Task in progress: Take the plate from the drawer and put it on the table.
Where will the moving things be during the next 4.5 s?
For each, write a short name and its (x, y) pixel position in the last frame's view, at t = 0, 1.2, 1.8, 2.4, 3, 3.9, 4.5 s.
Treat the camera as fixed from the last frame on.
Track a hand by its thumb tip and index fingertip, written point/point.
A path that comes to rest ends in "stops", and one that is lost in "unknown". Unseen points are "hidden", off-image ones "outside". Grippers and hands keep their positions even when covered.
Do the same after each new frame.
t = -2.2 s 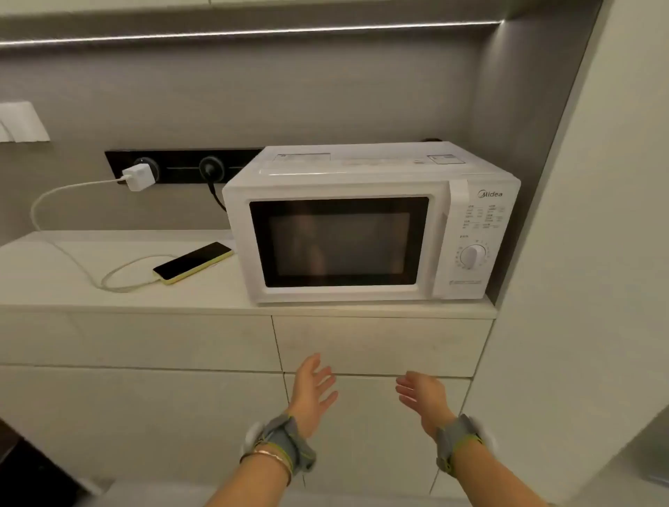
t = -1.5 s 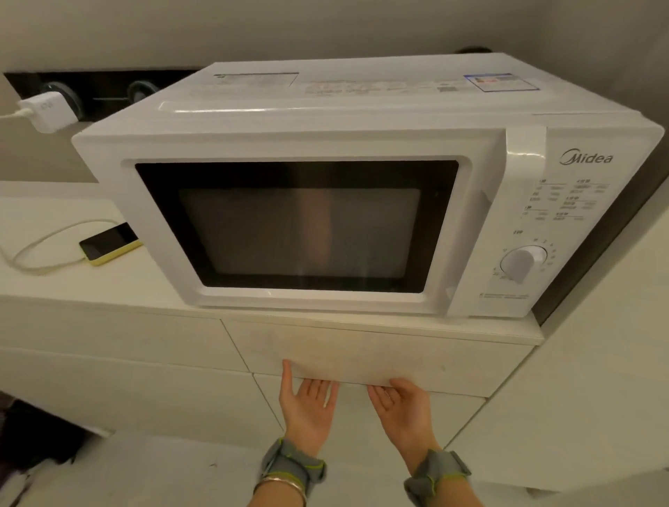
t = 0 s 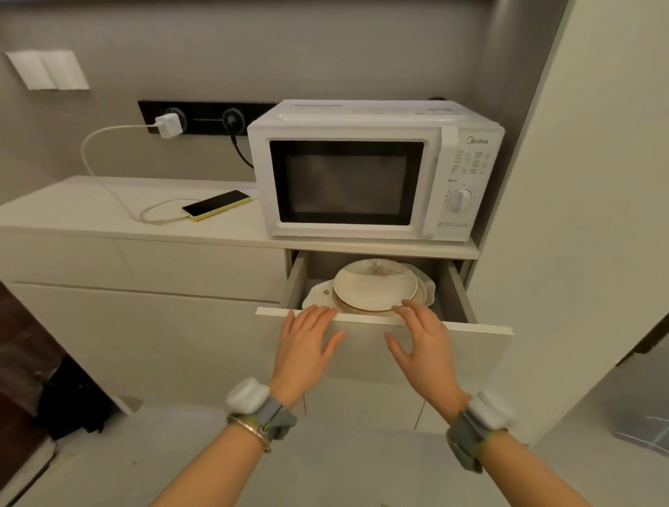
white drawer with grey interior: (382, 345) (390, 389) stops
small white floral plates: (375, 284) (375, 284) (414, 297) (414, 288) (433, 299) hidden hidden
large brown-rimmed plate: (418, 293) (418, 293) (409, 347) (406, 339) (408, 273) hidden hidden
left hand: (339, 326)/(336, 301) (344, 319)/(340, 338) (356, 327)/(334, 334) (353, 326)/(340, 332) (348, 368)/(342, 358) unknown
right hand: (388, 334)/(393, 312) (423, 304)/(424, 301) (426, 315)/(423, 320) (422, 312)/(407, 315) (425, 264)/(410, 256) unknown

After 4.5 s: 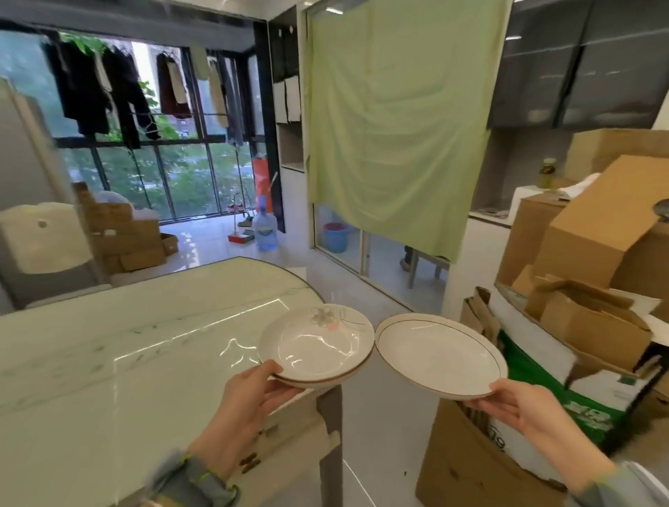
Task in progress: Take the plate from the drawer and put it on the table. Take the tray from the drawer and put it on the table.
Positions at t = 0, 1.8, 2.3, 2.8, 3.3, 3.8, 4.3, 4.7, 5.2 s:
small white floral plates: (317, 344) (216, 319) stops
large brown-rimmed plate: (440, 354) (271, 327) (257, 347) stops
left hand: (282, 373)/(288, 371) (204, 335)/(195, 333) (204, 339)/(201, 335) (219, 338)/(220, 332) (399, 376)/(407, 373) outside outside unknown
right hand: (483, 388)/(479, 385) (270, 348)/(278, 347) (248, 378)/(256, 375) (280, 376)/(276, 375) (464, 464)/(457, 459) outside unknown

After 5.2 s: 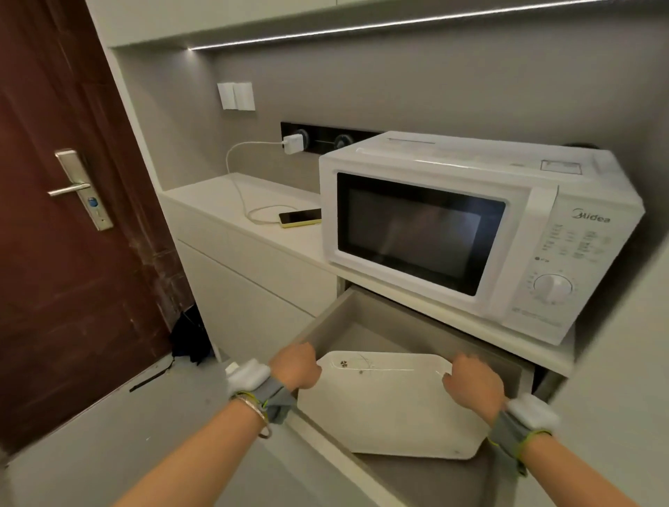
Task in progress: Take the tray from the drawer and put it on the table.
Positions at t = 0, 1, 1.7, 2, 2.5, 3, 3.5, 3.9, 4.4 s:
white octagonal tray: (389, 404) (390, 389) (390, 467) outside hidden hidden hidden hidden hidden
left hand: (317, 362)/(306, 361) (309, 361)/(299, 361) (206, 430)/(230, 429) outside unknown
right hand: (449, 368)/(456, 361) (462, 368)/(466, 374) (546, 428)/(521, 397) outside unknown

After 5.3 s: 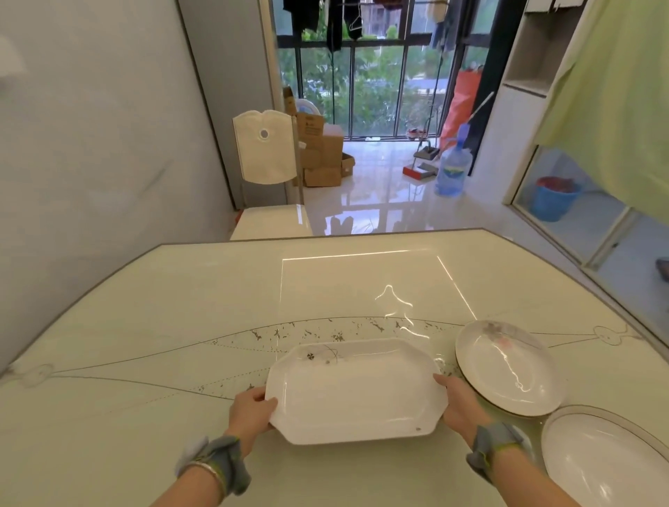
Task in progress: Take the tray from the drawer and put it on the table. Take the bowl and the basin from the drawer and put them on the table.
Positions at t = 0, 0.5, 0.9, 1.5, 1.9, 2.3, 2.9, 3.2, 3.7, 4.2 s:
white octagonal tray: (355, 390) (355, 389) (339, 398) (339, 398) hidden hidden hidden hidden hidden hidden
left hand: (272, 407)/(278, 394) (269, 406)/(278, 393) (283, 396)/(289, 382) outside unknown
right hand: (430, 381)/(423, 380) (436, 370)/(436, 375) (479, 420)/(470, 424) unknown

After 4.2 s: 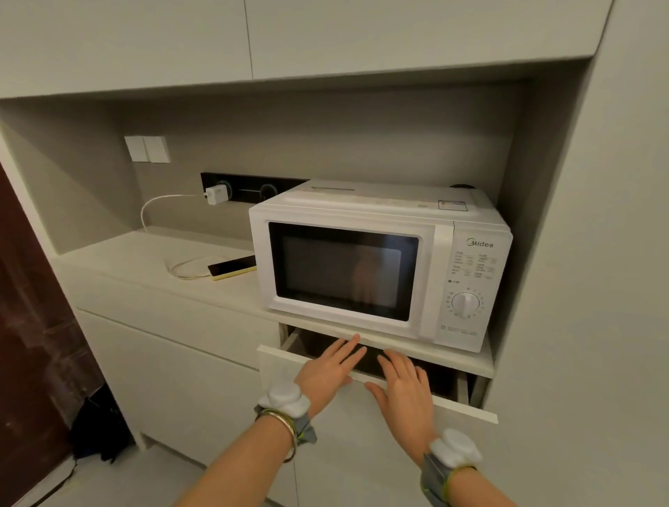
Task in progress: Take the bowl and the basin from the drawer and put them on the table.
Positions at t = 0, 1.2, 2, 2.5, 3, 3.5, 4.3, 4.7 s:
white drawer with grey interior: (368, 408) (373, 374) (387, 384) (366, 379) stops
white drawer with dish rack: (204, 324) (204, 324) (204, 324) (204, 324) (204, 324) (208, 325) (195, 324) (184, 313)
left hand: (349, 371)/(366, 339) (365, 359)/(365, 344) (355, 356)/(364, 338) (222, 312)/(223, 313) (184, 319)/(207, 336) (185, 321)/(208, 338) (178, 330)/(202, 343) (184, 305)/(186, 299)
right hand: (368, 410)/(381, 379) (381, 337)/(383, 347) (373, 346)/(381, 343) (240, 315)/(238, 304) (206, 295)/(219, 289) (208, 298)/(220, 288) (210, 322)/(219, 311) (212, 321)/(218, 311)

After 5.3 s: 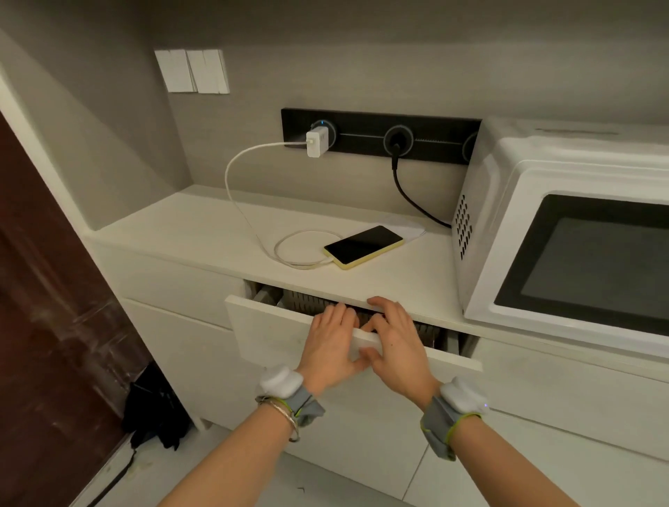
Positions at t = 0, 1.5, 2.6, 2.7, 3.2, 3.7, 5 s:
white drawer with dish rack: (345, 361) (289, 480) (289, 451) (289, 451) (289, 451) (289, 451) hidden
stacked pink-rimmed bowls: hidden (335, 449) (340, 374) (337, 369) (297, 287) (269, 471) hidden
stacked steel basins: hidden (336, 490) (338, 421) (336, 417) (329, 359) (370, 412) hidden
left hand: (371, 355)/(354, 329) outside (308, 381)/(309, 366) (308, 381)/(313, 365) (276, 315)/(284, 299) (220, 495)/(225, 441) unknown
right hand: (364, 351)/(364, 334) outside (367, 424)/(360, 423) (366, 417)/(358, 418) (364, 389)/(353, 387) (407, 442)/(403, 442) unknown

